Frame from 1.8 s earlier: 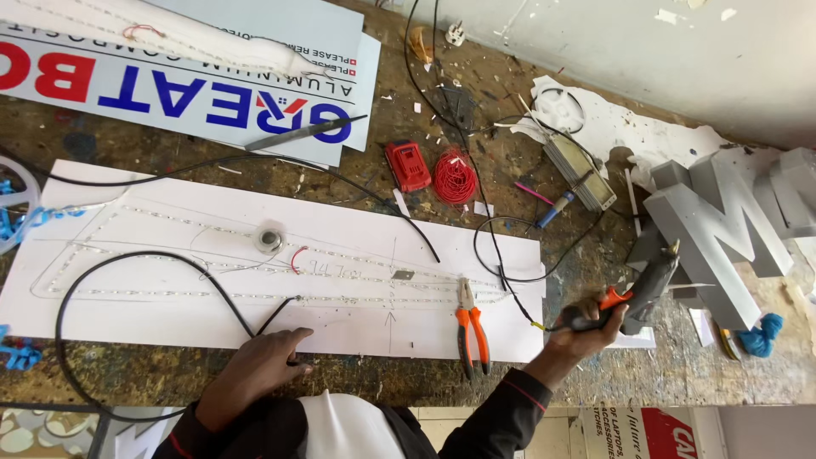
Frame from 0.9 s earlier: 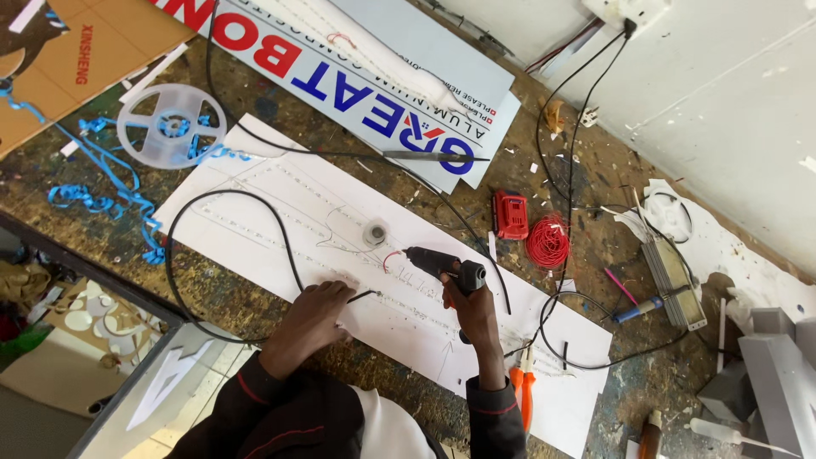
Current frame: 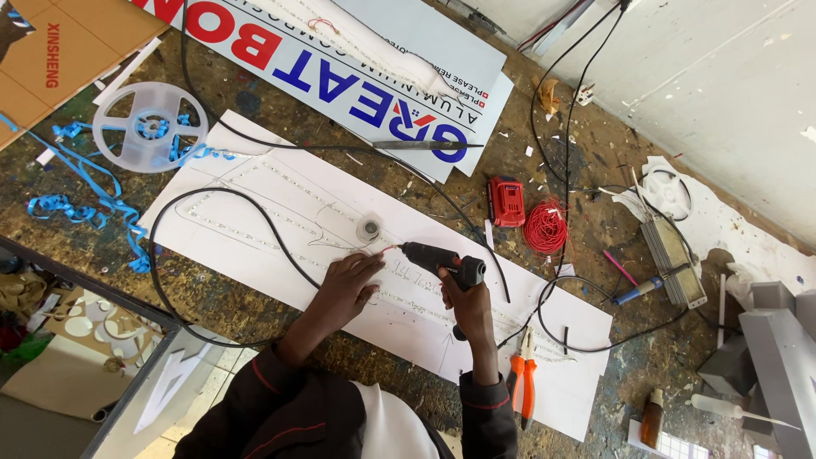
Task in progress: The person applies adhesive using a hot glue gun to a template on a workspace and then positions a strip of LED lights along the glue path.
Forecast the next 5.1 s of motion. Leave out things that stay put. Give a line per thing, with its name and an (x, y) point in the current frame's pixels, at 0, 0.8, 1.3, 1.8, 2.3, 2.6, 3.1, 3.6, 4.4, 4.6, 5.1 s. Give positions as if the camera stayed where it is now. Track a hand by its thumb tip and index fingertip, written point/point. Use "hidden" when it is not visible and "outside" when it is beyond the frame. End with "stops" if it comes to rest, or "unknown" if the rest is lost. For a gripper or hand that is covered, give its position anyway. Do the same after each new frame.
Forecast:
black hot glue gun: (446, 265) (447, 267) (440, 273) (434, 272) (431, 271) (434, 272) (438, 290) (433, 290) (433, 291) (434, 291) (440, 304)
left hand: (376, 286)/(385, 264) (379, 289)/(384, 267) (379, 286)/(377, 246) (381, 285)/(381, 250) (380, 286)/(382, 251) (379, 284)/(382, 250) (368, 277)/(382, 250) (364, 277)/(381, 253) (356, 277)/(373, 246) (351, 287)/(360, 253) (323, 300)/(333, 271)
right hand: (440, 271)/(439, 281) (443, 273)/(443, 269) (436, 280)/(438, 274) (429, 280)/(429, 275) (427, 278)/(431, 273) (429, 280)/(432, 274) (434, 297)/(436, 291) (428, 298)/(429, 297) (429, 300)/(425, 309) (431, 299)/(428, 308) (439, 318)/(439, 320)

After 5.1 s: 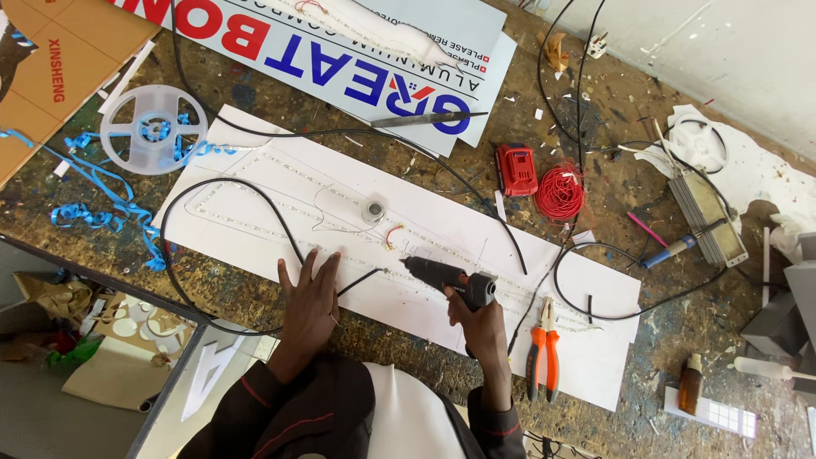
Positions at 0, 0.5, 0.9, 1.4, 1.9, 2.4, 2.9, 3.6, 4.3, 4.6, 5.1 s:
black hot glue gun: (451, 280) (443, 291) (443, 287) (462, 289) (455, 291) (440, 295) stops
left hand: (333, 285)/(340, 256) (342, 277)/(343, 252) (310, 296)/(314, 263) (331, 270)/(309, 234) (333, 277)/(315, 249) (371, 309)/(351, 260) (343, 315)/(354, 290) (339, 311)/(357, 301) (349, 316)/(365, 307) (347, 312)/(361, 309) (342, 307)/(361, 299)
right hand: (451, 295)/(452, 297) (440, 301)/(444, 297) (444, 297)/(445, 293) (459, 296)/(448, 314) (452, 298)/(444, 328) (438, 304)/(430, 314) (436, 304)/(437, 299) stops

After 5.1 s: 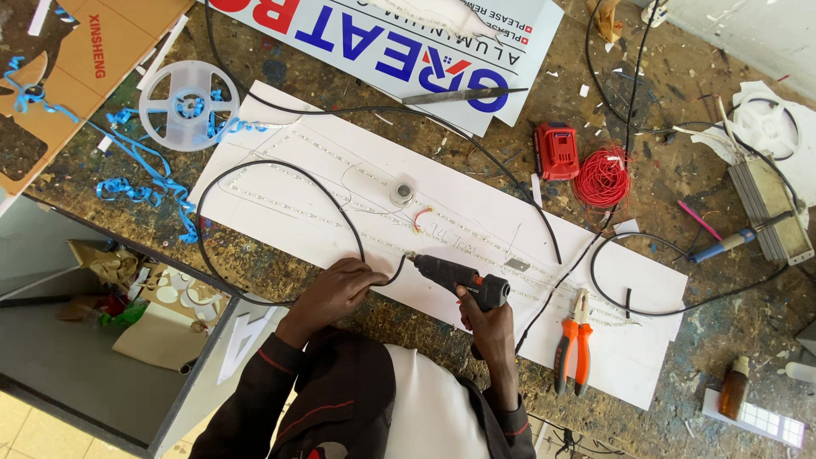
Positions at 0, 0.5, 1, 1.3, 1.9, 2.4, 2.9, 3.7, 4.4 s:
looped black cable: (200, 204) (198, 198) (194, 192) (187, 199) (188, 196) (184, 199) (184, 198) (185, 196) (185, 190)
left hand: (367, 288)/(386, 280) (332, 265)/(353, 260) (383, 276)/(385, 266) (373, 265)/(385, 262) (376, 264)/(386, 267) (376, 265)/(387, 267) (376, 264)/(389, 265) (382, 257)/(389, 255) (383, 250)/(380, 251)
right hand: (465, 293)/(468, 284) (466, 293)/(469, 283) (461, 286)/(461, 282) (458, 284)/(461, 289) (448, 293)/(457, 288) (459, 297)/(465, 291) (457, 293)/(464, 289) (446, 291)/(460, 287) (447, 294)/(457, 291)

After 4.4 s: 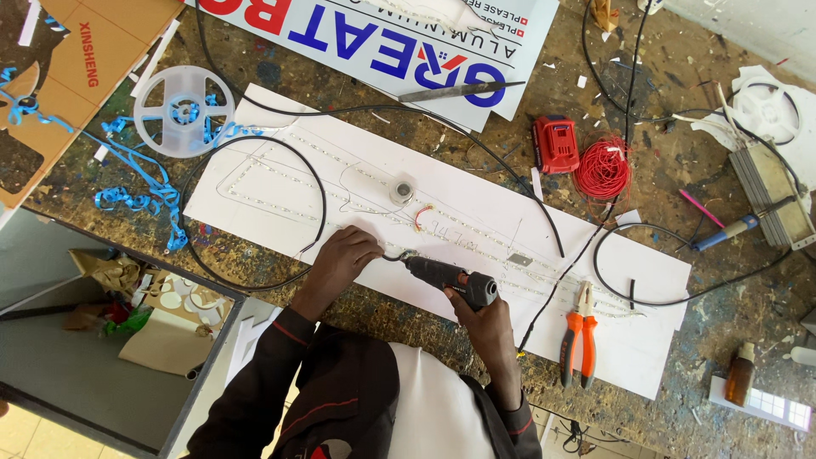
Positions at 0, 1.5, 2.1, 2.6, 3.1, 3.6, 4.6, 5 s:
black hot glue gun: (451, 279) (461, 284) (455, 298) (440, 293) (441, 294) (436, 293) (454, 236) (516, 238)
looped black cable: (181, 198) (172, 208) (192, 166) (152, 137) (142, 137) (142, 138) (244, 122) (244, 122)
left hand: (383, 250)/(380, 251) (384, 250)/(380, 250) (377, 256)/(376, 256) (377, 253)/(373, 252) (377, 256)/(374, 256) (378, 255)/(373, 256) (437, 290)/(452, 263) (494, 299)/(508, 271)
right hand: (449, 292)/(458, 288) (456, 301)/(469, 295) (447, 301)/(448, 305) (434, 298)/(435, 324) (437, 298)/(433, 319) (432, 295)/(431, 322) (439, 296)/(470, 246) (495, 281)/(524, 251)

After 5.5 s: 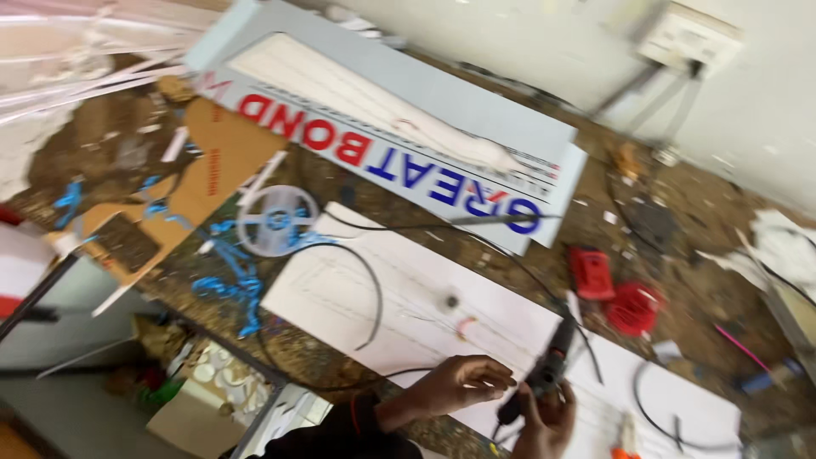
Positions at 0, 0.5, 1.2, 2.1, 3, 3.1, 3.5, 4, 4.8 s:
black hot glue gun: (548, 363) (521, 365) (486, 368) (478, 358) (496, 363) (499, 362) (502, 351) (507, 358) (523, 376)
GREATBOND printed panel with cutout: (383, 128) (383, 128) (383, 128) (383, 128) (359, 124) (355, 116) (354, 93) (366, 103) (362, 126)
left hand: (499, 393)/(508, 375) (370, 297)/(374, 286) (428, 383)/(434, 382) (421, 386)/(425, 388) (416, 212)/(450, 169) (418, 206)/(450, 171) (437, 166)/(449, 158) (514, 225)/(519, 221) (533, 250)/(540, 254)
right hand: (522, 387)/(557, 378) (496, 384)/(527, 378) (463, 384)/(493, 372) (461, 377)/(488, 366) (472, 380)/(499, 374) (480, 381)/(503, 376) (480, 369)/(503, 361) (487, 373)/(510, 372) (504, 386)/(523, 382)

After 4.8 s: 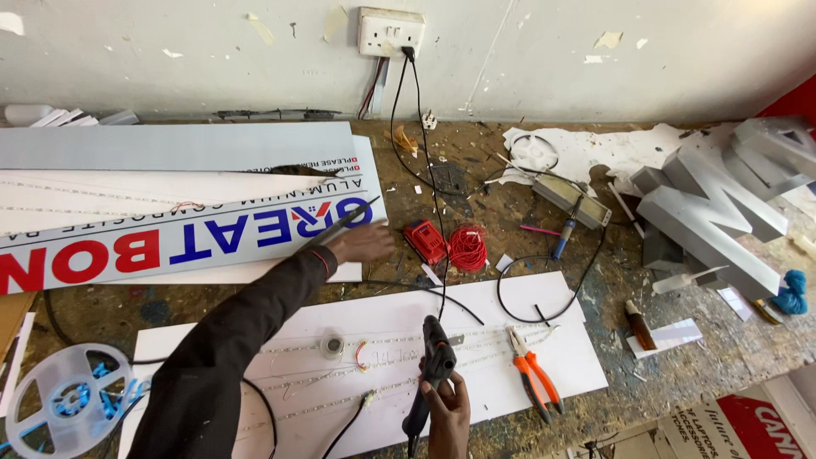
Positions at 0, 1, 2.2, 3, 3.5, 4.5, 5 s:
black hot glue gun: (435, 360) (399, 335) (399, 346) (418, 347) (419, 399) (414, 419) (410, 416)
looped black cable: (261, 395) (261, 395) (261, 395) (261, 395) outside stops
long translucent glue stick: hidden outside outside outside (564, 404) (547, 423) (544, 422)
left hand: (384, 248)/(391, 247) (387, 374)/(391, 342) (371, 430)/(370, 444) (354, 403)/(373, 400) (349, 451)/(340, 436) (347, 428)/(343, 429) (343, 425)/(341, 432)
right hand: (425, 381)/(439, 364) (391, 372)/(406, 342) (403, 388)/(411, 369) (416, 382)/(441, 339) (421, 413)/(415, 408) (413, 425)/(415, 435) (409, 425)/(415, 439)

